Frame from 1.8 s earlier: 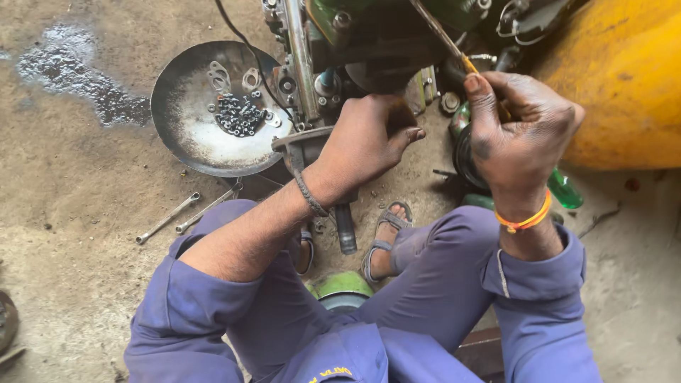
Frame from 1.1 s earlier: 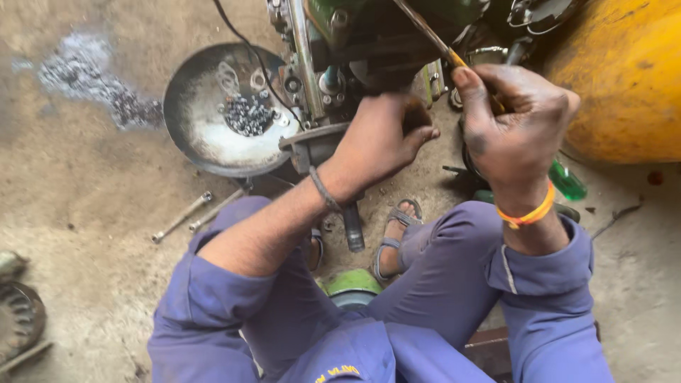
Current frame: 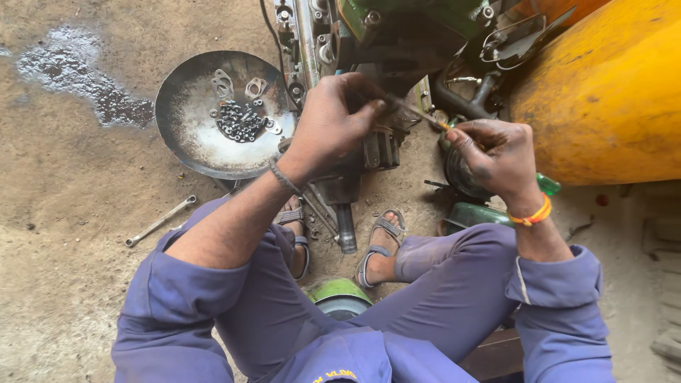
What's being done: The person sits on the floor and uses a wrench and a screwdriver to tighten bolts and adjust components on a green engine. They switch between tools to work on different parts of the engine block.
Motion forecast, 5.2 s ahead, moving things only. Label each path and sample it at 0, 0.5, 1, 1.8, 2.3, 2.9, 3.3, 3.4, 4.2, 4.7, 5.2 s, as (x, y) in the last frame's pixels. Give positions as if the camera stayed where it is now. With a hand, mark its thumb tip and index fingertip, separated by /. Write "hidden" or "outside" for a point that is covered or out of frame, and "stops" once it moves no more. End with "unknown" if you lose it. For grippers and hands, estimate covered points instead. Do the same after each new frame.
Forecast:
long screwdriver with green handle and yellow sleeve: (460, 136) (489, 120) (413, 117) (408, 121) (413, 132) (417, 127) (413, 135) (412, 135) (416, 130) (415, 144) (456, 155)
left hand: (379, 106)/(379, 103) (399, 164)/(400, 159) (409, 83)/(417, 83) (416, 78)/(423, 85) (419, 80)/(431, 95) (429, 76)/(434, 92) (420, 80)/(426, 89) (422, 79)/(427, 86) (420, 77)/(432, 98) (417, 82)/(423, 97) (415, 130)/(401, 120)
right hand: (453, 131)/(454, 127) (485, 115)/(473, 122) (415, 108)/(405, 113) (410, 124)/(398, 120) (418, 128)/(397, 133) (426, 117)/(404, 129) (422, 124)/(407, 141) (423, 122)/(407, 141) (420, 118)/(402, 130) (418, 120)/(402, 136) (457, 117)/(433, 117)

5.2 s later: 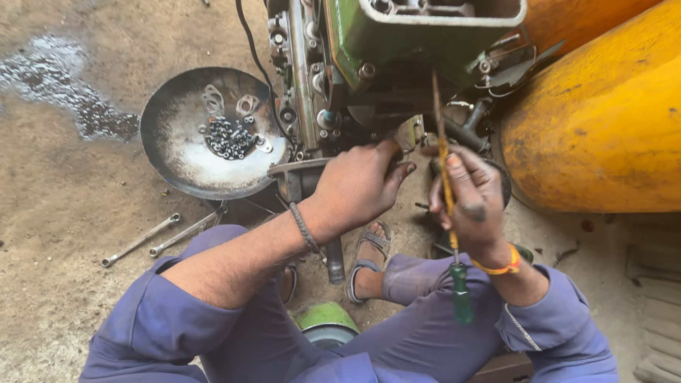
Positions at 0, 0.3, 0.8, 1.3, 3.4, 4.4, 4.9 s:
long screwdriver with green handle and yellow sleeve: (448, 197) (452, 209) (494, 168) (481, 169) hidden hidden hidden
silver open-ended wrench: hidden hidden hidden hidden (202, 246) (249, 186) (315, 101)
left hand: (407, 168)/(393, 156) (416, 187)/(438, 146) (396, 190)/(375, 191) (404, 225)/(384, 219) (202, 259)/(191, 254) (224, 75)/(224, 81) (307, 105)/(318, 131)
right hand: (450, 158)/(426, 156) (447, 165)/(427, 155) (482, 187)/(466, 165) (471, 180)/(454, 167) (472, 148)/(472, 143) (411, 150)/(410, 137) (421, 110)/(437, 84)

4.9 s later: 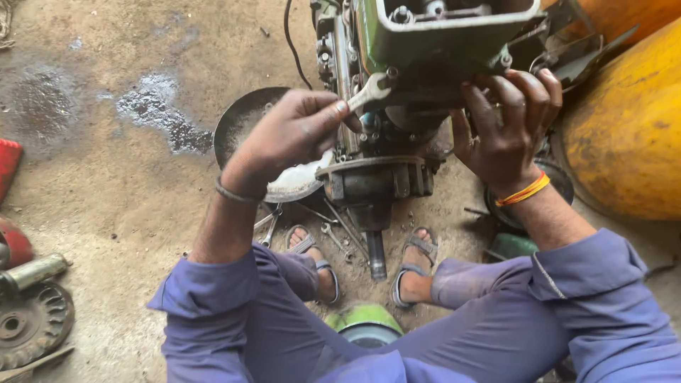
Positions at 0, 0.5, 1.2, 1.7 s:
silver open-ended wrench: (349, 104) (337, 94) (365, 107) (373, 104)
left hand: (343, 109)/(354, 132) (341, 103)/(340, 107) (370, 110)/(376, 115) (395, 101)/(371, 120)
right hand: (453, 108)/(467, 82) (450, 99)/(501, 54) (450, 100)/(503, 52) (443, 97)/(498, 46)

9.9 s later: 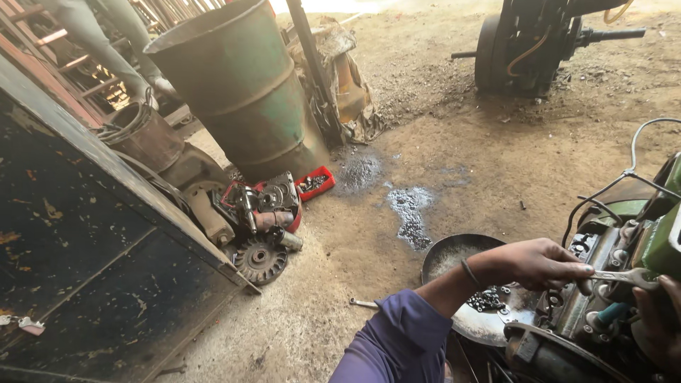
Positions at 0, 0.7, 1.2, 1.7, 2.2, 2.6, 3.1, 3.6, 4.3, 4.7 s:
silver open-ended wrench: (606, 276) (620, 293) (639, 328) (601, 281) (606, 286) (594, 274) (609, 304) (641, 358) (606, 294) (612, 308)
left hand: (590, 273)/(590, 293) (621, 298)/(622, 319) (636, 336)/(638, 355) (593, 281)/(597, 301) (600, 283)/(600, 297) (590, 240)/(586, 246) (615, 310)/(609, 319) (655, 354)/(662, 375) (598, 292)/(605, 299) (615, 308)/(617, 324)
right hand: (635, 303)/(634, 279) (639, 311)/(651, 288) (654, 313)/(672, 289) (643, 306)/(656, 293) (642, 307)/(664, 292) stops

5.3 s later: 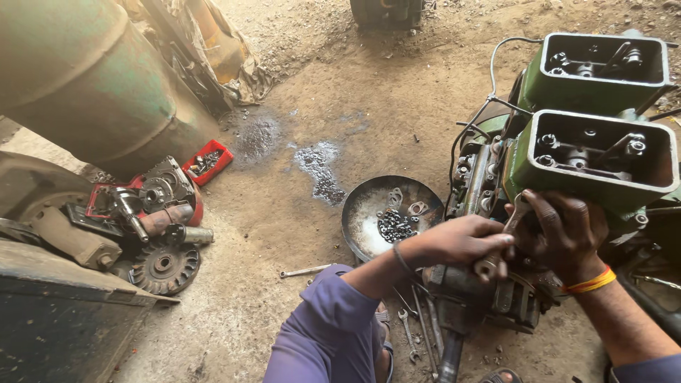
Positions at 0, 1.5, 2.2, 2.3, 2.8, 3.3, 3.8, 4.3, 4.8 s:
silver open-ended wrench: (504, 234) (500, 214) (470, 206) (471, 203) (480, 189) (519, 246) (474, 202) (470, 180) (470, 203)
left hand: (512, 239)/(512, 256) (501, 213)/(499, 217) (469, 209)/(469, 222) (469, 204)/(466, 218) (483, 186)/(478, 188) (524, 253)/(526, 251) (472, 206)/(475, 215) (467, 162)/(461, 165) (461, 202)/(455, 220)

